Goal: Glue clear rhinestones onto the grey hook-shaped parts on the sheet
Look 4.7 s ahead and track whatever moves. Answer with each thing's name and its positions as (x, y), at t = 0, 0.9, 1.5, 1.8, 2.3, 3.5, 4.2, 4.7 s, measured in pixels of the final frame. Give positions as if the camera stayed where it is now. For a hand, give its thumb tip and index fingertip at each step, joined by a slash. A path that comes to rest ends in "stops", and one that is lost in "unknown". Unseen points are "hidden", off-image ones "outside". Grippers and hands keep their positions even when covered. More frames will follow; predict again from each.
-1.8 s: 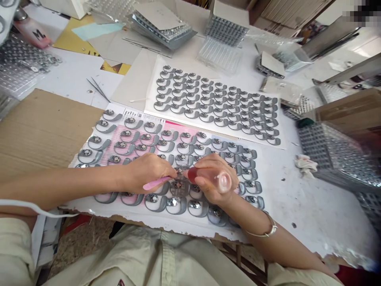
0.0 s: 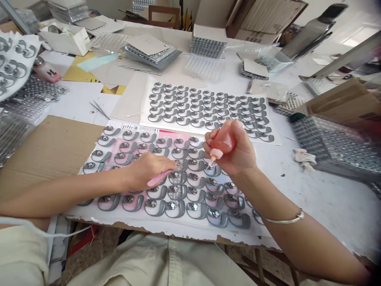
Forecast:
red glue squeeze bottle: (222, 144) (195, 146) (190, 148) (191, 148) (194, 147) (192, 149) (193, 151) (193, 151)
pink tweezers: (162, 176) (159, 189) (159, 198) stops
left hand: (169, 170)/(177, 169) (169, 176)/(171, 176) stops
right hand: (231, 124)/(222, 137) (185, 144)/(187, 147) (180, 147)/(183, 152) (180, 146)/(183, 152) (185, 144)/(187, 148) (182, 147)/(185, 150) (182, 150)/(184, 153) (181, 150)/(185, 154)

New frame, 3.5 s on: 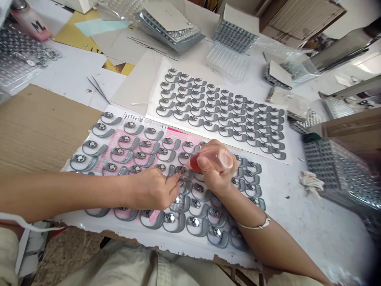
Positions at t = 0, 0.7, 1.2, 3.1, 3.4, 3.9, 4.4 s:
red glue squeeze bottle: (210, 161) (211, 163) (211, 165) (211, 169) (211, 169) (210, 169) (225, 154)
pink tweezers: (157, 211) (157, 211) (157, 212) (161, 184) (160, 181) (159, 180) (158, 182)
left hand: (172, 186)/(175, 184) (170, 185)/(175, 184) (171, 184)/(174, 184) (168, 177)/(174, 181) stops
right hand: (198, 157)/(200, 160) (196, 160)/(198, 163) (196, 161)/(198, 166) (196, 165)/(199, 168) (197, 165)/(198, 168) (195, 165)/(197, 169) (228, 136)/(218, 145)

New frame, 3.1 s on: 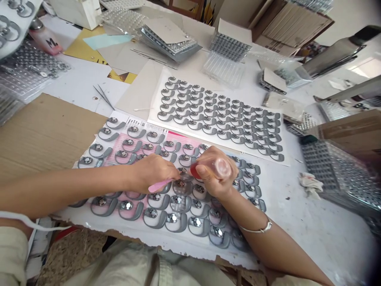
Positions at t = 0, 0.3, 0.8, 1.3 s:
red glue squeeze bottle: (210, 168) (209, 169) (209, 168) (222, 155)
right hand: (195, 165)/(198, 168) (196, 165)/(197, 168) (195, 166)/(197, 169) (223, 138)/(216, 146)

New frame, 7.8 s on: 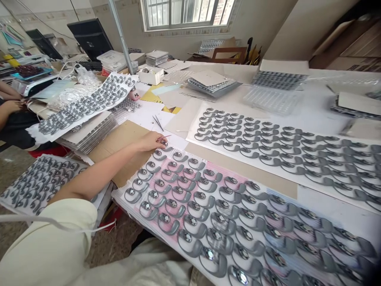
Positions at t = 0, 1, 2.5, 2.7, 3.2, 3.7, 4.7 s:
red glue squeeze bottle: hidden hidden (265, 169) (266, 172) (256, 176) stops
pink tweezers: (163, 137) (175, 123) (206, 204) (206, 205) (204, 216) stops
pink-patterned sheet of grey hooks: (219, 208) (220, 217) stops
left hand: (166, 148)/(166, 144) (184, 124)/(185, 130) (221, 195)/(229, 197) (220, 194)/(228, 198) (219, 199)/(223, 202) stops

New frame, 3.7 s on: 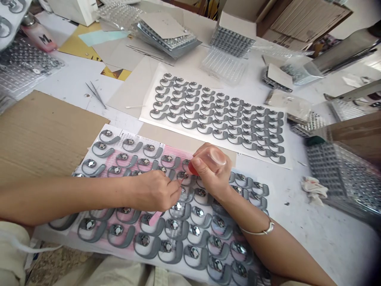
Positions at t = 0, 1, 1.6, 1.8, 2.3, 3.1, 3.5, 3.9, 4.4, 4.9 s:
red glue squeeze bottle: (207, 161) (208, 161) (209, 161) (209, 162) (210, 163) (213, 164) (230, 154) (238, 171) (221, 164) (219, 163)
right hand: (192, 157)/(196, 166) (193, 156)/(197, 165) (195, 156)/(197, 167) (194, 158)/(197, 167) (195, 159)/(198, 166) (199, 157)/(202, 165) (235, 142)/(228, 148) (246, 146)/(228, 161) (229, 146)/(219, 157) (217, 153)/(212, 158)

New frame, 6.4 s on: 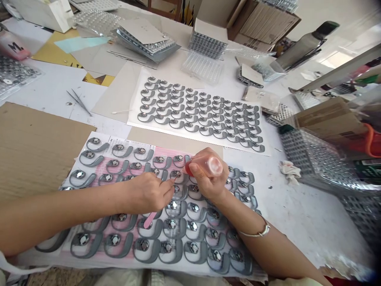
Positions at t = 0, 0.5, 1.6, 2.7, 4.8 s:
red glue squeeze bottle: (203, 166) (204, 170) (205, 174) (205, 172) (241, 140)
pink tweezers: (153, 214) (153, 214) (155, 189) (155, 177) (156, 172)
left hand: (166, 189)/(171, 188) (165, 188)/(170, 188) (167, 183)/(172, 185) (167, 179)/(173, 180) (168, 176)/(173, 175)
right hand: (191, 163)/(192, 166) (189, 166)/(192, 169) (189, 169)/(191, 173) (190, 169)/(192, 172) (264, 114)/(232, 132)

